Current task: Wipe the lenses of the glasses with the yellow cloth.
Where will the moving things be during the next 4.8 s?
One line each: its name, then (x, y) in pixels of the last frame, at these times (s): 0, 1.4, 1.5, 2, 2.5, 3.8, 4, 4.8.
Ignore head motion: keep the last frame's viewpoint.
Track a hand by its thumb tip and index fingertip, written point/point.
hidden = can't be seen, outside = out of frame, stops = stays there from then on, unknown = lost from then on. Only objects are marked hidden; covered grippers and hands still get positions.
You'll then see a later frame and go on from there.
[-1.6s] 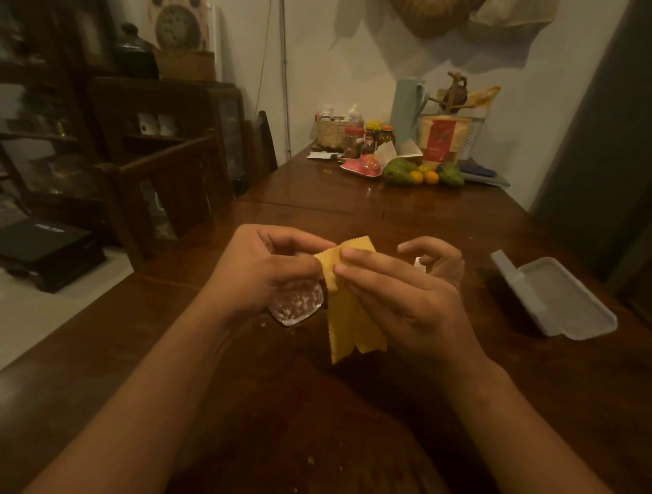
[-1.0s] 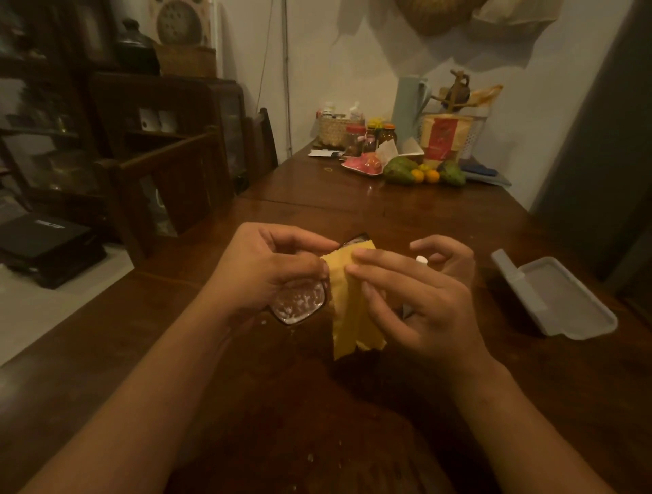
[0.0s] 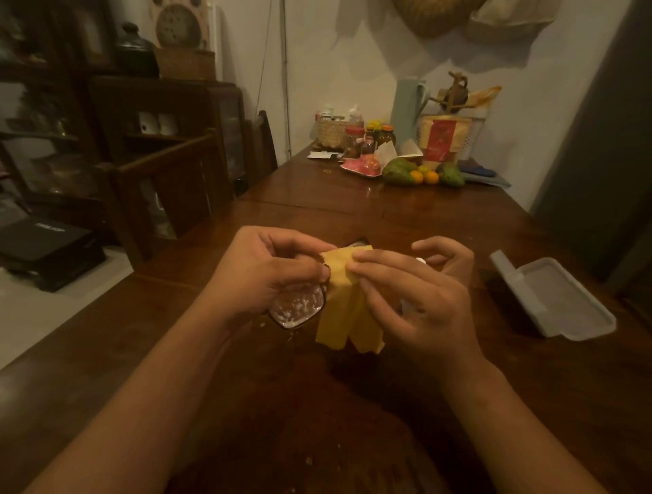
dark-framed glasses: (324, 279) (323, 278) (323, 278) (325, 279) (329, 279) (324, 308) (326, 303) (372, 267)
yellow cloth: (347, 300) (341, 310) (341, 310) (344, 311) (347, 307) (347, 333) (348, 333) (374, 297)
left hand: (324, 276)/(335, 253) (325, 277)/(334, 254) (324, 277)/(335, 256) (330, 282)/(335, 257) (329, 275)/(334, 256) (286, 332)/(291, 318) (294, 319)/(296, 306) (319, 267)/(324, 272)
right hand: (367, 278)/(356, 257) (351, 296)/(344, 264) (352, 295)/(344, 269) (367, 294)/(351, 258) (367, 285)/(357, 263) (355, 303)/(345, 291) (355, 302)/(346, 290) (381, 258)/(378, 244)

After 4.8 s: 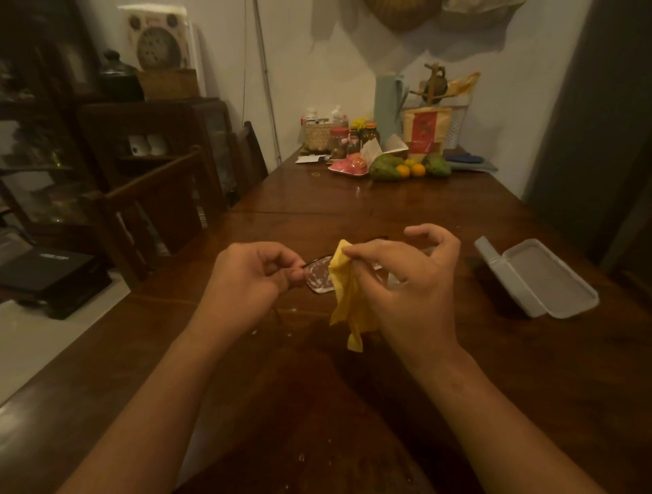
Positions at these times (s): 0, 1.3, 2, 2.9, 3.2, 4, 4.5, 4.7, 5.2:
dark-framed glasses: (349, 267) (344, 243) (340, 246) (345, 257) (342, 248) (342, 244) (338, 239) (343, 242) (344, 242)
yellow cloth: (350, 295) (326, 304) (332, 304) (338, 315) (336, 317) (337, 307) (344, 308) (334, 314) (340, 321)
left hand: (299, 271)/(303, 276) (290, 259)/(308, 256) (287, 262)/(305, 254) (292, 265)/(306, 259) (294, 261)/(309, 268) (288, 258)/(303, 255) stops
right hand: (353, 258)/(350, 245) (328, 288)/(316, 263) (333, 285)/(330, 247) (343, 286)/(317, 259) (337, 279)/(327, 246) (349, 280)/(332, 257) (347, 281)/(330, 258) (336, 289)/(316, 266) (341, 293)/(326, 270)

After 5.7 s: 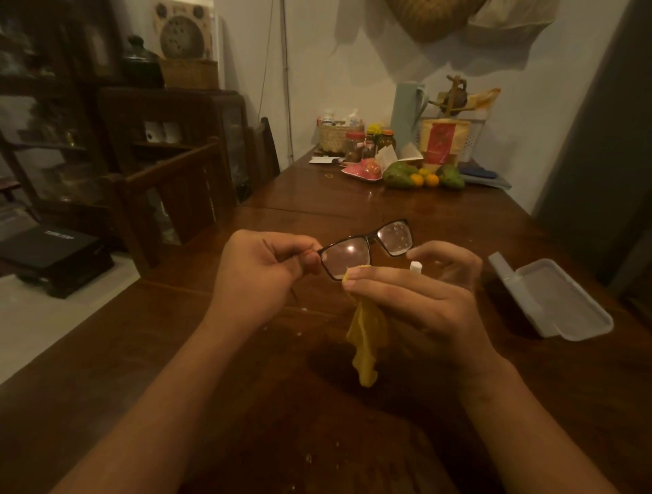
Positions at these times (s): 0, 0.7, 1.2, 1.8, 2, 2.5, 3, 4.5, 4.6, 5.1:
yellow cloth: (367, 326) (363, 315) (365, 320) (362, 328) (361, 321) (369, 310) (370, 305) (355, 316) (352, 318) (357, 303)
left hand: (311, 255)/(324, 260) (312, 253)/(323, 259) (313, 255)/(325, 259) (313, 255)/(329, 257) (310, 253)/(325, 257) (314, 259)/(329, 263) (315, 260)/(335, 262) (311, 251)/(332, 251) (313, 251)/(335, 246) (319, 255)/(342, 251)
right hand: (366, 296)/(352, 277) (370, 283)/(362, 257) (368, 285)/(359, 261) (359, 292)/(343, 269) (379, 283)/(366, 263) (378, 278)/(374, 250) (377, 273)/(376, 237) (372, 288)/(354, 259) (365, 289)/(345, 263) (361, 290)/(355, 237)

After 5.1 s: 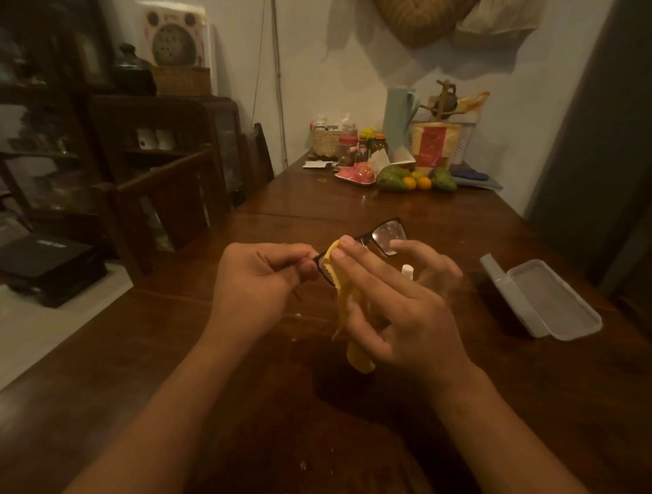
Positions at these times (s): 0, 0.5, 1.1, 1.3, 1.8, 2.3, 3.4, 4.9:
dark-framed glasses: (365, 247) (374, 265) (375, 266) (371, 258) (367, 249) (372, 257) (324, 308) (328, 286)
yellow cloth: (348, 309) (358, 317) (365, 318) (368, 317) (355, 326) (353, 328) (383, 336) (346, 333)
left hand: (311, 261)/(331, 257) (315, 266)/(333, 261) (315, 265)/(341, 258) (310, 264)/(332, 264) (306, 262)/(326, 266) (312, 265)/(331, 260) (282, 305)/(294, 301) (326, 285)/(333, 272)
right hand: (352, 295)/(345, 243) (358, 296)/(344, 252) (361, 288)/(346, 255) (367, 289)/(350, 262) (353, 290)/(346, 264) (352, 286)/(347, 266) (381, 288)/(376, 272) (351, 289)/(343, 272)

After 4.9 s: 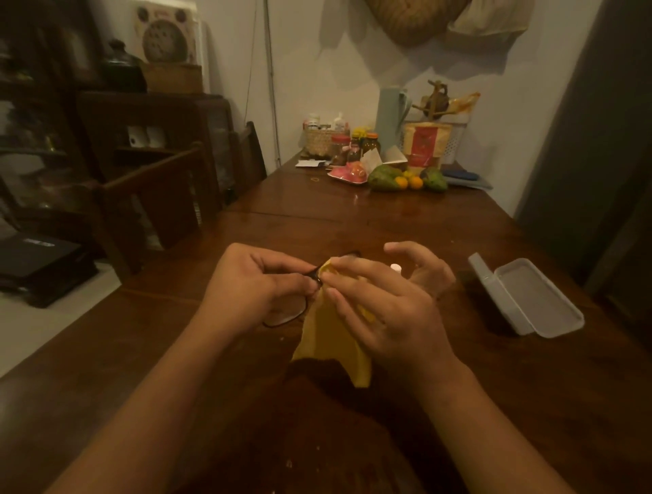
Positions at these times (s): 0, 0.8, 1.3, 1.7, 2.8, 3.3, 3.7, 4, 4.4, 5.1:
dark-framed glasses: (315, 284) (302, 276) (299, 273) (301, 275) stops
yellow cloth: (332, 331) (328, 325) (322, 327) (323, 316) (328, 325) (332, 323) (325, 321) (326, 309) (326, 316) (336, 325)
left hand: (313, 284)/(320, 271) (301, 277)/(307, 263) (297, 274)/(304, 258) (300, 277)/(308, 263) stops
right hand: (337, 287)/(330, 270) (337, 293)/(330, 258) (336, 300)/(323, 269) (343, 290)/(334, 247) (342, 299)/(325, 264) (347, 292)/(336, 256) (344, 299)/(328, 261) (342, 297)/(331, 248) (339, 290)/(334, 253) (349, 287)/(341, 268)

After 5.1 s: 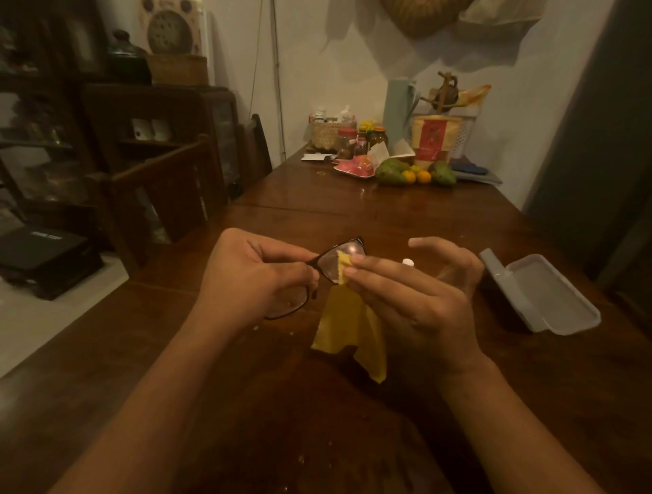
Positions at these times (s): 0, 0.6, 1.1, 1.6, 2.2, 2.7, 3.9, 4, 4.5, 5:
dark-framed glasses: (314, 273) (309, 273) (276, 313) (248, 302) (278, 235) (299, 249) (361, 260) (363, 259) (362, 261) (371, 266)
yellow cloth: (349, 321) (358, 321) (358, 330) (352, 337) (349, 349) (337, 307) (326, 267) (331, 271) (322, 268) (328, 267)
left hand: (313, 273)/(321, 255) (309, 274)/(317, 257) (269, 316)/(285, 309) (329, 299)/(306, 315) (259, 242)/(263, 244) (256, 226)/(267, 210) (296, 244)/(306, 234) (295, 243)/(313, 234) (302, 243)/(314, 234) (311, 243)/(320, 238)
right hand: (363, 282)/(355, 262) (367, 282)/(360, 265) (355, 292)/(343, 275) (343, 301)/(333, 289) (335, 352)/(333, 321) (337, 283)/(334, 272) (333, 290)/(325, 264) (341, 288)/(339, 267) (340, 283)/(326, 262) (330, 287)/(323, 254)

